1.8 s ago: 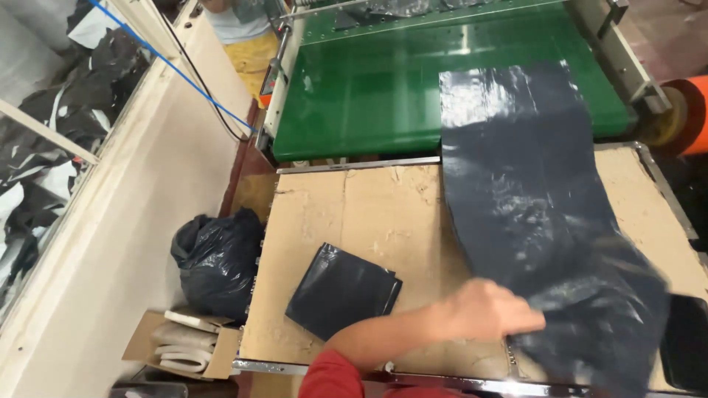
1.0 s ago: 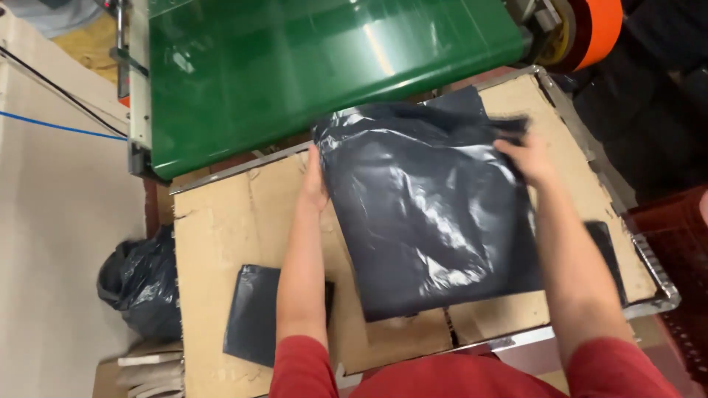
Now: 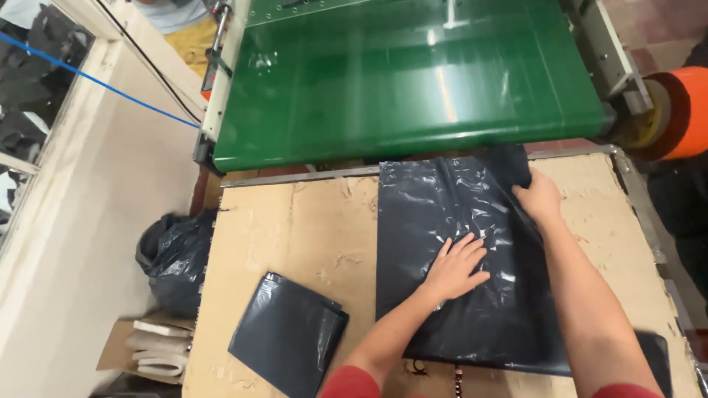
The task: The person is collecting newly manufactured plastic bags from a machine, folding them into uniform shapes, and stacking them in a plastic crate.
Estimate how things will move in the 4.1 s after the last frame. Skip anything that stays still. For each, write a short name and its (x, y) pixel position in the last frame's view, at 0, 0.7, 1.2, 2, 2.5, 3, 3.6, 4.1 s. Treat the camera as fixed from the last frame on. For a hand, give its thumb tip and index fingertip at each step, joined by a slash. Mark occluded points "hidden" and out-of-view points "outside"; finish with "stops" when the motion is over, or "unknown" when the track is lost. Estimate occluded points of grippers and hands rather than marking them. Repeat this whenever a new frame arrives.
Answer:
black plastic bag: (465, 260) (478, 298) (479, 299) (528, 335) (534, 336) (443, 329) (288, 339) (298, 332)
left hand: (490, 275)/(484, 250) (397, 252)/(393, 242) (414, 365)/(411, 348) (480, 297)/(468, 294) (493, 294)/(477, 281) (381, 364)/(353, 351) (248, 316)/(237, 322) (257, 313)/(249, 315)
right hand: (511, 189)/(521, 181) (566, 325)/(560, 322) (470, 378)/(462, 332) (549, 374)/(532, 374) (560, 369)/(549, 373) (470, 334)/(475, 308) (322, 343)/(329, 338) (330, 340)/(338, 330)

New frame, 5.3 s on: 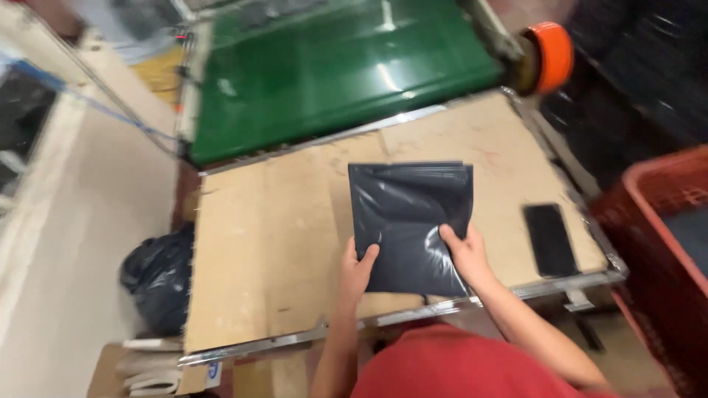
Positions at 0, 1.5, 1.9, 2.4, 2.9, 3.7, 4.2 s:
black plastic bag: (412, 227) outside outside hidden hidden hidden hidden
black plastic bag: hidden hidden hidden hidden (255, 34) (274, 92) (247, 176)
black plastic bag: hidden hidden hidden hidden (330, 8) (400, 50) (388, 118)
left hand: (376, 244)/(364, 230) (492, 279)/(493, 291) (462, 275)/(463, 287) (342, 263)/(347, 266) (290, 194)/(294, 199) (258, 163)/(270, 171) (271, 287)/(267, 268)
right hand: (443, 226)/(444, 224) outside outside (456, 221)/(468, 204) (407, 171)/(411, 171) (416, 125)/(415, 129) (356, 231)/(371, 194)

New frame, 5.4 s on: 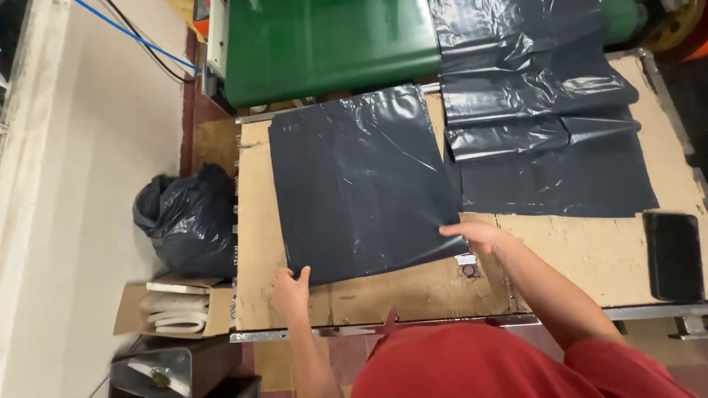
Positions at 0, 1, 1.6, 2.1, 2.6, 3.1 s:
black plastic bag: (363, 182) (378, 201) (369, 225) (371, 243) (380, 269) (397, 255)
left hand: (307, 267)/(292, 274) (397, 198)/(383, 175) (288, 203)/(314, 196) (314, 247)/(295, 236) (343, 347)/(340, 337) (333, 255)/(331, 253)
right hand: (447, 226)/(447, 225) (399, 124)/(419, 92) (433, 206)/(433, 207) (454, 277)/(440, 253) (362, 333)/(351, 311) (428, 278)/(424, 284)

